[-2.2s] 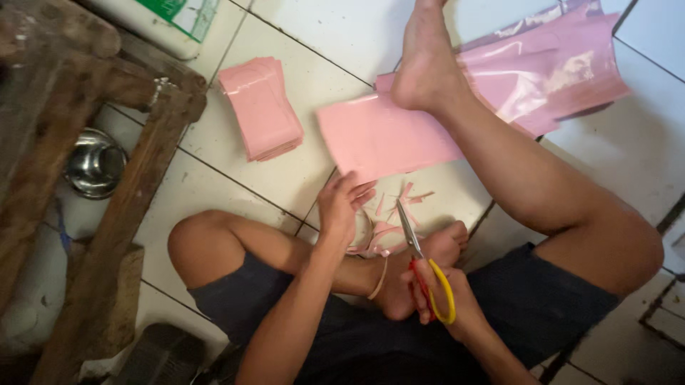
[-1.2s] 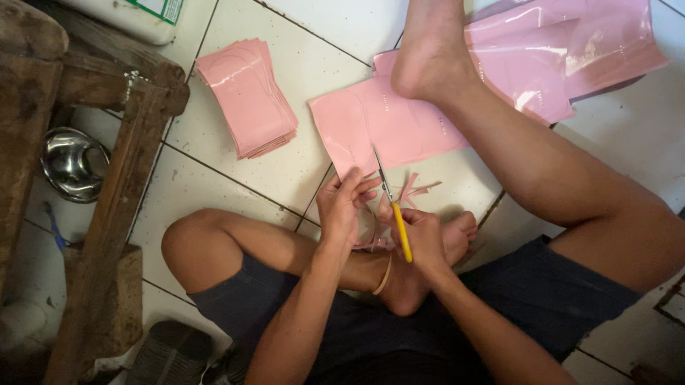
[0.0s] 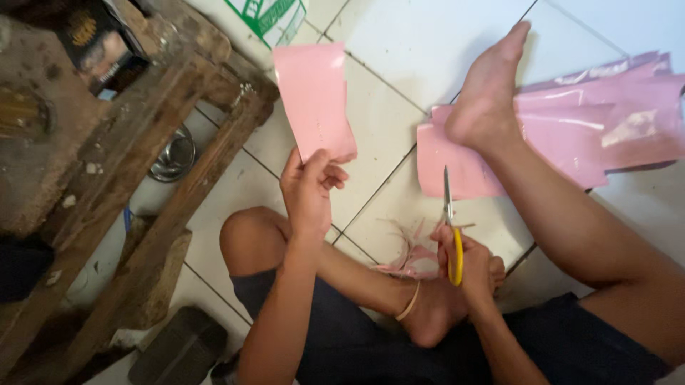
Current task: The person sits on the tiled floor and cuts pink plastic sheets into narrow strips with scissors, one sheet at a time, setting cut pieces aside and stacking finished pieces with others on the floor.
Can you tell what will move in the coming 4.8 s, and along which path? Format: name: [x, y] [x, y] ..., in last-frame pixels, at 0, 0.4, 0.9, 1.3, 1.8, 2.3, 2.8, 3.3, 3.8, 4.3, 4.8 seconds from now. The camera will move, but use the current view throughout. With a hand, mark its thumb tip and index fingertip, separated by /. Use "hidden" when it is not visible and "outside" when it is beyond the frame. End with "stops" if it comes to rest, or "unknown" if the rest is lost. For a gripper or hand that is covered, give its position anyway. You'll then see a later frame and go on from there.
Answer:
scissors with yellow and red handles: [452, 227] [451, 222] [459, 266] [456, 271] [445, 239] [444, 220] [438, 180] [453, 214] [462, 228] [465, 282] [432, 257]
first long pink plastic sheet: [471, 169] [471, 169] [471, 169] [458, 165] [459, 166] [457, 166] [456, 166] [472, 166] [472, 166] [464, 169] [448, 175]
cut pink plastic piece: [312, 98] [319, 116] [323, 121] [323, 121] [323, 121] [323, 121] [323, 121] hidden hidden hidden hidden
cut pink plastic piece: hidden hidden hidden hidden hidden hidden hidden [316, 108] [321, 117] stops
left hand: [322, 157]/[326, 149] [320, 151]/[331, 152] [417, 184]/[421, 184] [412, 194]/[415, 193] [409, 199]/[411, 199] [408, 200]/[411, 202] [410, 198]/[415, 199] [325, 147]/[330, 148] [321, 151]/[335, 154] [403, 183]/[409, 184] [403, 197]/[408, 195]
right hand: [444, 229]/[431, 239] [444, 226]/[431, 236] [449, 271]/[447, 301] [463, 274]/[437, 288] [438, 241]/[437, 266] [437, 224]/[436, 245] [428, 182]/[438, 215] [445, 214]/[435, 232] [454, 232]/[441, 244] [458, 288]/[448, 309] [430, 263]/[411, 277]

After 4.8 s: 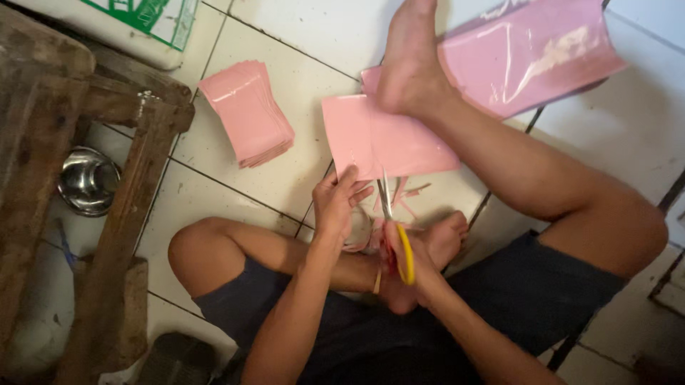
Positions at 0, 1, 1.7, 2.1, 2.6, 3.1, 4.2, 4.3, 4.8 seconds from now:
scissors with yellow and red handles: [393, 225] [381, 204] [380, 170] [388, 156] [407, 197] [427, 214] [405, 217] [399, 211] [398, 209]
first long pink plastic sheet: [390, 139] [390, 143] [392, 139] [412, 141] [412, 141] [412, 141] [367, 136] stops
cut pink plastic piece: hidden hidden hidden [342, 148] [240, 107] [245, 111] stops
left hand: [351, 171]/[357, 168] [350, 172]/[355, 170] [351, 173]/[356, 173] [342, 167]/[347, 166] [250, 136]/[254, 133] [317, 161]/[331, 164] [359, 175]/[361, 170] stops
right hand: [391, 231]/[377, 249] [372, 204]/[367, 226] [373, 168]/[362, 192] [385, 159]/[372, 180] [402, 204]/[394, 214] [419, 220]/[412, 232] [406, 223]/[392, 240] [396, 220]/[385, 230] [391, 213]/[392, 232]

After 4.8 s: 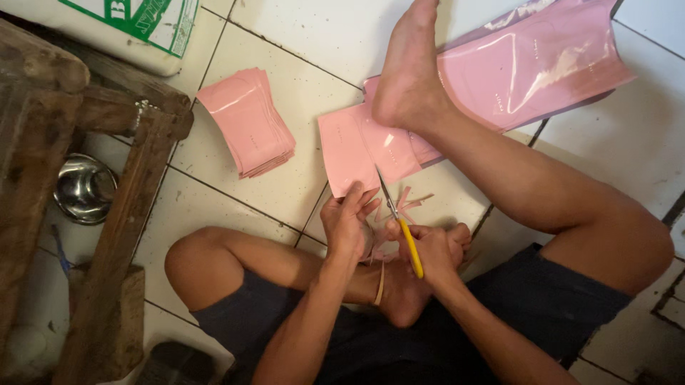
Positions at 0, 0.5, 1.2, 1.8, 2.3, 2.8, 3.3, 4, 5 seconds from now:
scissors with yellow and red handles: [399, 219] [394, 201] [381, 177] [385, 167] [414, 209] [425, 212] [419, 204] stops
first long pink plastic sheet: [366, 148] [366, 148] [364, 144] [386, 146] [386, 146] [381, 136] [187, 125] [238, 116] [238, 118]
cut pink plastic piece: hidden hidden hidden [302, 128] [244, 115] [245, 123] [245, 123] hidden hidden
left hand: [357, 186]/[360, 183] [357, 186]/[359, 185] [358, 185]/[362, 188] [314, 182]/[321, 180] [252, 159]/[270, 156] [366, 141]/[366, 140] [193, 147]/[195, 141] [226, 127]/[224, 117] [231, 130]/[207, 120]
right hand: [392, 224]/[393, 242] [388, 206]/[392, 226] [373, 179]/[375, 203] [381, 171]/[376, 196] [408, 216]/[400, 229] [419, 218]/[410, 230] [412, 212]/[405, 223] stops

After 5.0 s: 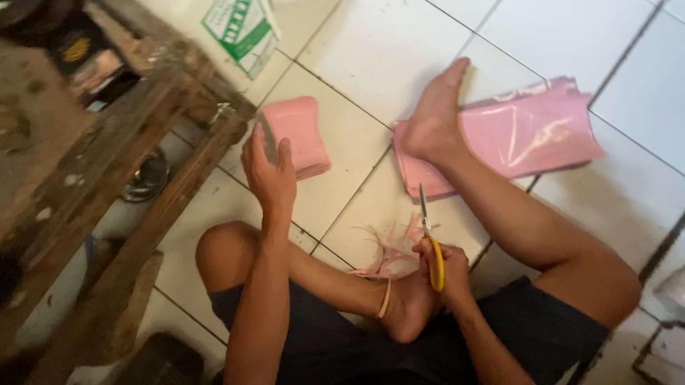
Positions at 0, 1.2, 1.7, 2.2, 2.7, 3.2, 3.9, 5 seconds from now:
scissors with yellow and red handles: [429, 236] [435, 242] [428, 252] [399, 248] [386, 229] [377, 208] [413, 265] [409, 233]
second long pink plastic sheet: [487, 137] [485, 139] [432, 163] [428, 168] [421, 168] [421, 167] [428, 170] [418, 171]
left hand: [287, 143]/[269, 132] [414, 169]/[414, 170] [364, 195]/[369, 195] [367, 199]/[371, 203] [366, 203]/[369, 208] [359, 202]/[363, 207] [362, 211]/[368, 213] [376, 202]/[378, 201]
right hand: [425, 241]/[415, 252] [425, 246]/[417, 253] [422, 261]/[411, 270] [402, 247]/[390, 269] [378, 234]/[384, 258] [372, 211]/[372, 228] [404, 276]/[408, 296] [403, 235]/[397, 250]

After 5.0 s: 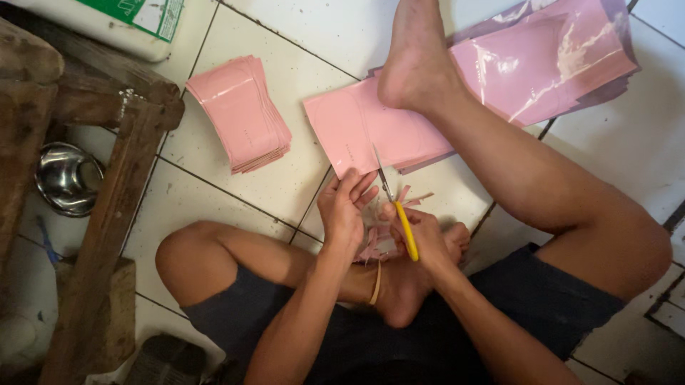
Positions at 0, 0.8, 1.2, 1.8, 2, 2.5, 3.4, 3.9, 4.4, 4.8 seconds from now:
scissors with yellow and red handles: [395, 202] [384, 184] [375, 131] [408, 202] [414, 203] [410, 205] [597, 40] outside [590, 107] [667, 36]
second long pink plastic sheet: [398, 126] [396, 128] [409, 129] [422, 122] [422, 122] [422, 122] [428, 124] [432, 117] [416, 122] [417, 126]
cut pink plastic piece: hidden hidden hidden [283, 159] [318, 149] [285, 21] stops
third long pink plastic sheet: hidden hidden hidden [527, 54] [527, 54] [527, 54] [521, 57] [565, 49] [530, 57] [538, 60]
left hand: [353, 172]/[356, 168] [351, 172]/[359, 169] [348, 172]/[355, 169] [285, 191]/[284, 171] [315, 182]/[306, 158] [369, 135]/[361, 121] [378, 144]/[381, 145] [366, 148]/[370, 152] [356, 167]/[358, 160] [349, 159]/[353, 154]
right hand: [388, 207]/[384, 221] [378, 189]/[378, 211] [365, 133]/[376, 170] [402, 208]/[392, 218] [402, 211]/[398, 217] [397, 213]/[396, 220] [571, 51]/[579, 54] outside [565, 118]/[573, 135] [645, 36]/[655, 51]

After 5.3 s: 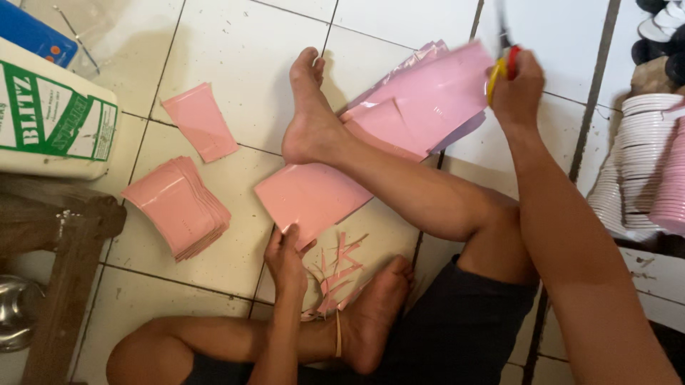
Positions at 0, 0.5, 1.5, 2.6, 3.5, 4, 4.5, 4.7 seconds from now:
scissors with yellow and red handles: [504, 51] [507, 64] [347, 263] [326, 240] [350, 244] [372, 271] [368, 297] [352, 285]
second long pink plastic sheet: [337, 184] [323, 186] [327, 192] [327, 194] [337, 176] [337, 177] [318, 189] [313, 195]
third long pink plastic sheet: [433, 98] [412, 114] stops
left hand: [294, 226]/[295, 217] [283, 245]/[283, 238] [297, 243]/[302, 239] [296, 246]/[303, 245] [195, 226]/[206, 222] [305, 220]/[315, 225] [292, 233]/[295, 233] [290, 239]/[295, 234]
right hand: [492, 63]/[501, 63] [490, 75]/[492, 83] [346, 269]/[343, 286] [320, 249]/[340, 266] [346, 252]/[345, 264] [366, 279]/[368, 294] [369, 300]/[364, 324] [357, 286]/[348, 311]

